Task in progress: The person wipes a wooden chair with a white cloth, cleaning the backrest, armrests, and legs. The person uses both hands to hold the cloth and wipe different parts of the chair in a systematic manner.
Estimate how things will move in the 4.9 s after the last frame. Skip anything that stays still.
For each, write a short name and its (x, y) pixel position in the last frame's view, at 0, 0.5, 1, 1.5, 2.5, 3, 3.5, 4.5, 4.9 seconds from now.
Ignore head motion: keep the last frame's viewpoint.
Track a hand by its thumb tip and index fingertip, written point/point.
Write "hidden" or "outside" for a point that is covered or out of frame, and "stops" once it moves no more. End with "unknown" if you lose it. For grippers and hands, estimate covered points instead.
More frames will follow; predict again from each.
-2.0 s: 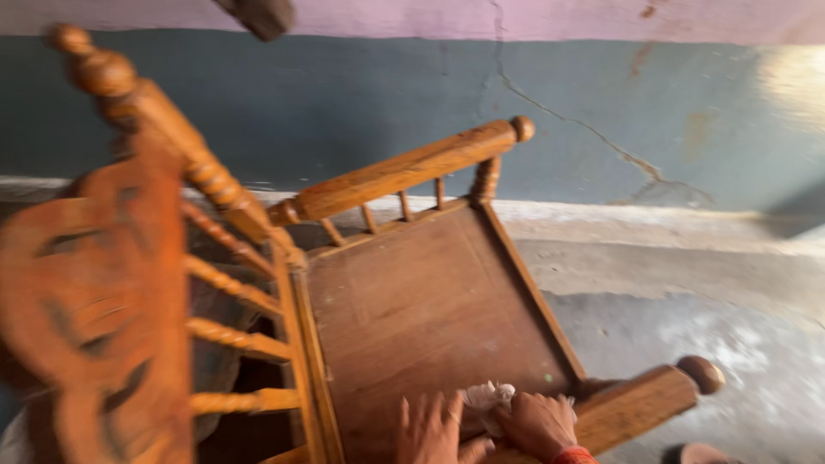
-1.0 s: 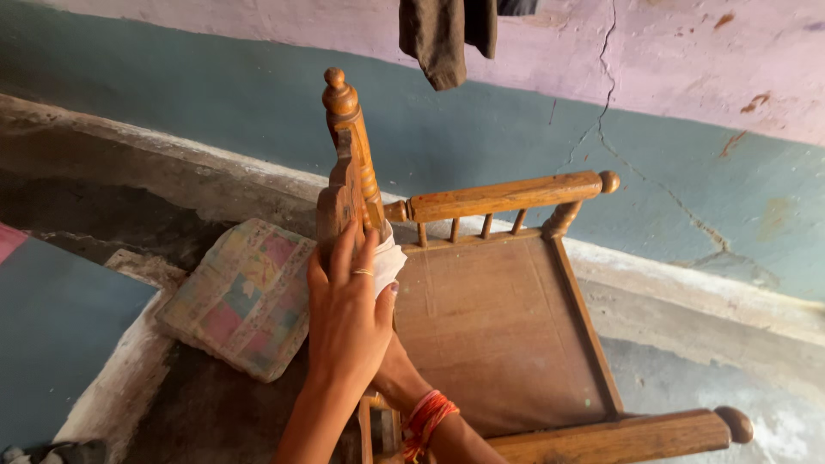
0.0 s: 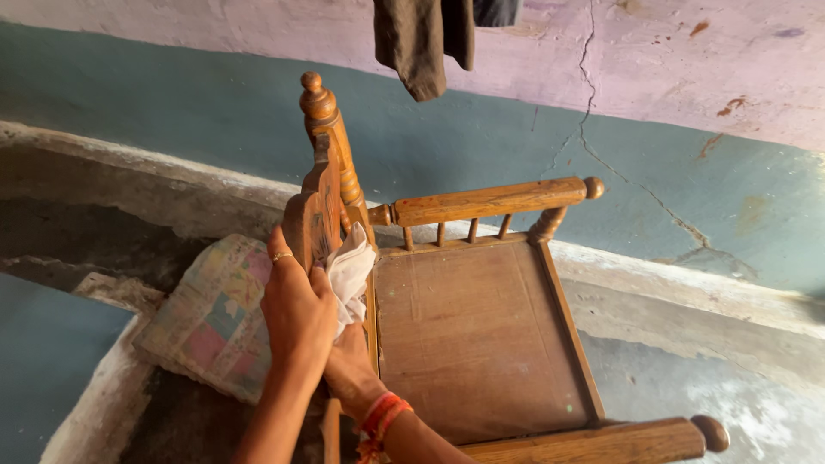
white cloth: (349, 273) (342, 236) (345, 246) (345, 260) (352, 289) (339, 288) (323, 294) (302, 217) (310, 210)
left hand: (314, 265)/(271, 226) (308, 214)/(269, 171) (309, 231)/(266, 189) (311, 239)/(265, 197) (315, 261)/(239, 214) (301, 268)/(241, 215) (295, 271)/(242, 209) (286, 272)/(271, 223) (310, 276)/(283, 227)
right hand: (292, 331)/(318, 287) (283, 274)/(302, 241) (281, 296)/(297, 266) (286, 305)/(297, 292) (304, 324)/(309, 308) (289, 338)/(298, 306) (285, 338)/(301, 307) (237, 237)/(273, 232) (243, 235)/(278, 248)

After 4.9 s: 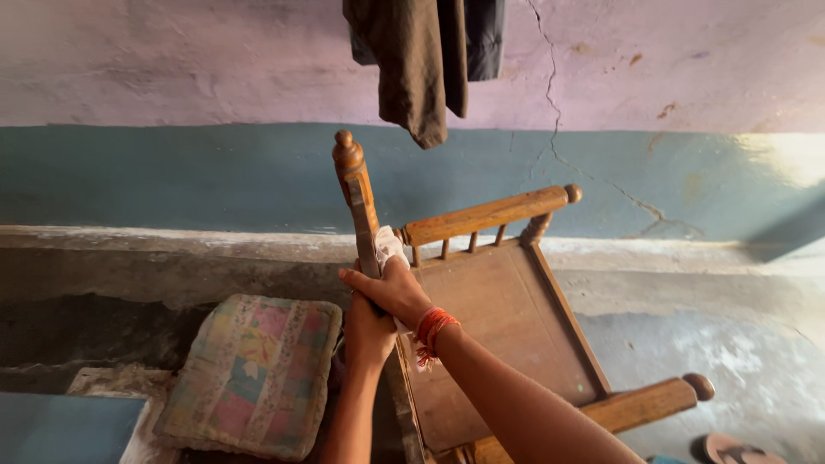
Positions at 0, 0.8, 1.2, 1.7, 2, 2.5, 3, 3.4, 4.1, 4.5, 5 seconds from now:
white cloth: (389, 249) (387, 230) (380, 226) (385, 218) (378, 207) (394, 206) (511, 260) (542, 350) (558, 440) outside outside
left hand: (398, 302)/(361, 265) (399, 284)/(384, 263) (402, 284)/(381, 261) (398, 280)/(380, 263) (380, 264)/(374, 250) (378, 233)/(308, 212) (472, 323)/(461, 257) (508, 380)/(507, 316) (511, 394)/(496, 362) (505, 417)/(491, 381) (490, 414)/(497, 382)
right hand: (344, 279)/(364, 284) (355, 256)/(375, 256) (352, 256)/(371, 260) (352, 246)/(370, 249) (345, 230)/(358, 235) (372, 210)/(396, 232) (501, 263)/(505, 281) (531, 355)/(538, 371) (523, 419)/(538, 411) (514, 440)/(523, 451) (519, 412)/(521, 419)

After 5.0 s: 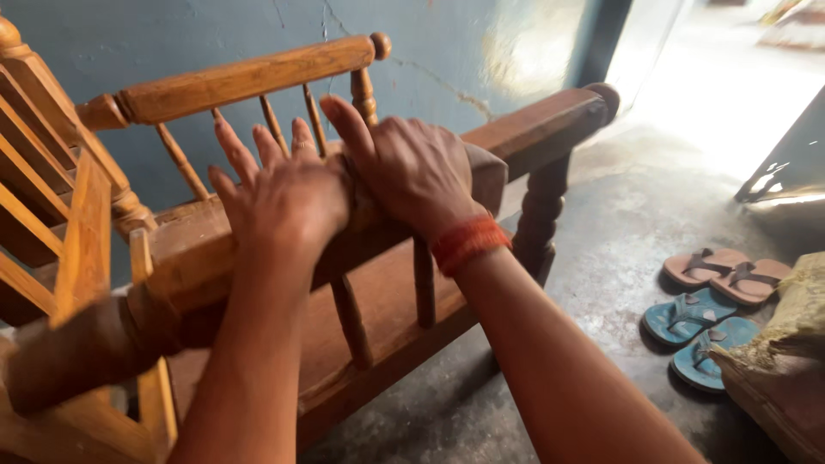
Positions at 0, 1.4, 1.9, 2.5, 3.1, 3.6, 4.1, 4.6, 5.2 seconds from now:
white cloth: (474, 174) (386, 117) (459, 77) (504, 47) (530, 29) (545, 39) (530, 42) (511, 47) (567, 87)
left hand: (310, 181)/(286, 117) (308, 180)/(283, 179) (494, 185)/(419, 133) (514, 115)/(465, 80) (552, 68)/(513, 57) (548, 114)/(507, 82) (563, 80)/(528, 83) (553, 79)/(505, 46) (561, 94)/(509, 41)
right hand: (352, 138)/(330, 84) (411, 123)/(403, 125) (478, 108)/(471, 96) (505, 99)/(494, 58) (543, 73)/(538, 61) (570, 43)/(564, 39) (545, 29)/(530, 44) (534, 26)/(534, 48) (554, 60)/(548, 60)

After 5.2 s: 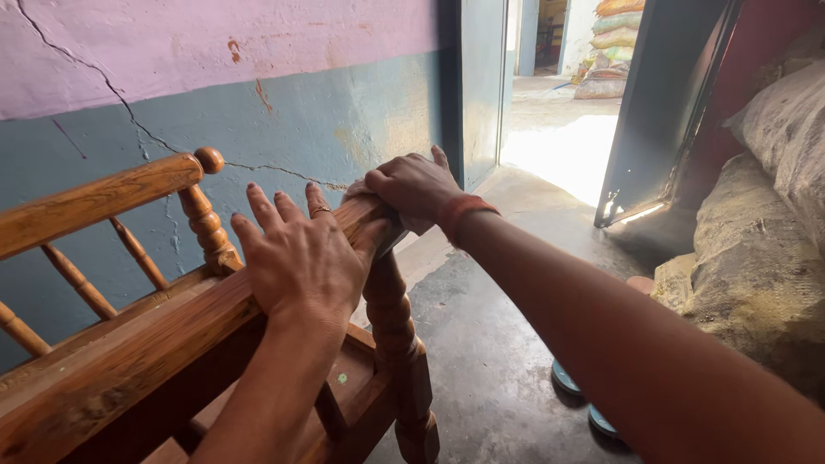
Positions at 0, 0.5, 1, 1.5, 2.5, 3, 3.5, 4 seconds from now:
white cloth: (410, 217) (399, 169) (385, 173) (417, 204) (401, 301) (398, 307) (406, 303) (403, 320)
left hand: (376, 239)/(308, 191) (394, 257)/(307, 195) (386, 253)/(308, 213) (390, 252)/(312, 215) (396, 250)/(303, 243) (394, 253)/(300, 246) (392, 246)/(299, 235) (387, 420)/(368, 367)
right hand: (388, 193)/(383, 193) (415, 207)/(404, 184) (404, 186)/(396, 172) (369, 182)/(364, 190) (374, 300)/(379, 287) (365, 317)/(363, 280) (387, 316)/(380, 297) (374, 340)/(375, 322)

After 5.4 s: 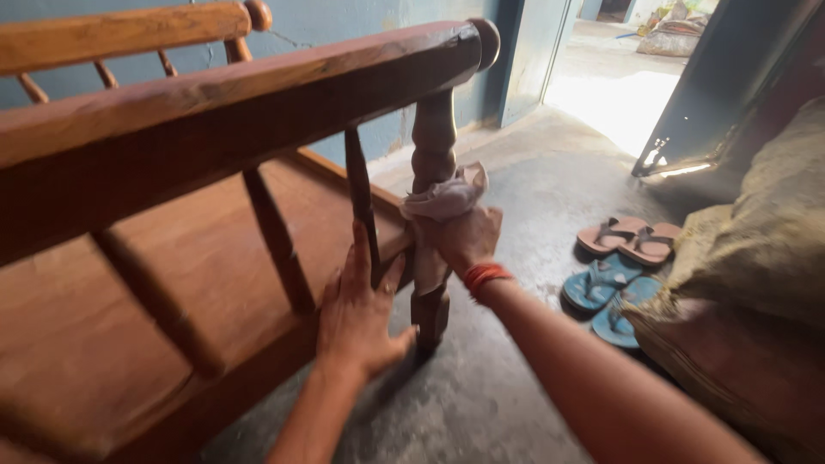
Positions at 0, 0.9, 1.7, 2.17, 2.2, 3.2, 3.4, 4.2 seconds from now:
white cloth: (445, 202) (172, 271) (199, 283) (129, 258) (132, 262) (174, 349) (173, 342) outside
left hand: (417, 329)/(399, 249) (13, 397)/(0, 334) outside (16, 391)/outside (10, 387)/outside (112, 463)/(84, 368) outside/(121, 375) outside
right hand: (411, 221)/(440, 230) (171, 309)/(197, 255) (119, 351)/(140, 320) (104, 298)/(93, 275) (97, 296)/(89, 272) (151, 392)/(152, 372) (158, 431)/(172, 411) outside

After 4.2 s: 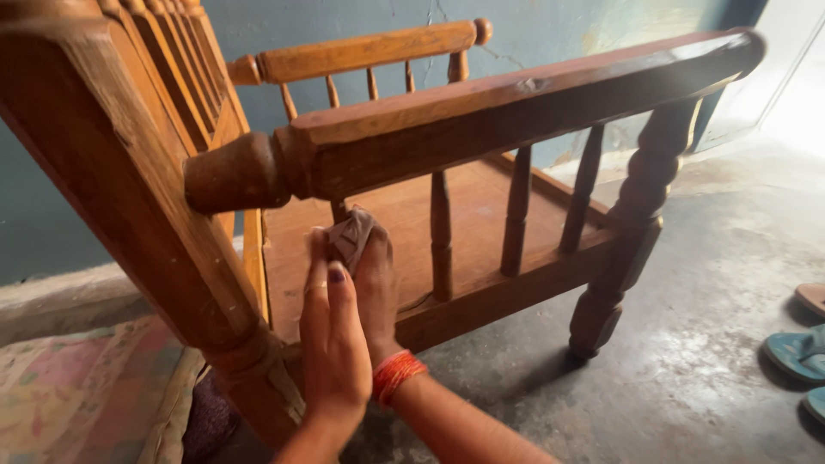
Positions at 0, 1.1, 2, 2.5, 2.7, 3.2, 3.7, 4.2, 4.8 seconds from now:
white cloth: (351, 237) (345, 218) (355, 267) (359, 296) (371, 287) (371, 324) (294, 333) (272, 371) (259, 303)
left hand: (334, 269)/(320, 236) (376, 255)/(303, 216) (338, 319)/(324, 267) (299, 334)/(313, 279) (297, 337)/(328, 300) (241, 363)/(210, 317) (258, 364)/(204, 318) (121, 336)/(73, 272) (69, 291)/(129, 236)
right hand: (327, 254)/(360, 218) (319, 224)/(324, 230) (317, 252)/(329, 255) (330, 259)/(342, 267) (351, 292)/(375, 279) (384, 373)/(370, 320) (327, 383)/(277, 342) (301, 375)/(281, 334) (229, 386)/(192, 338)

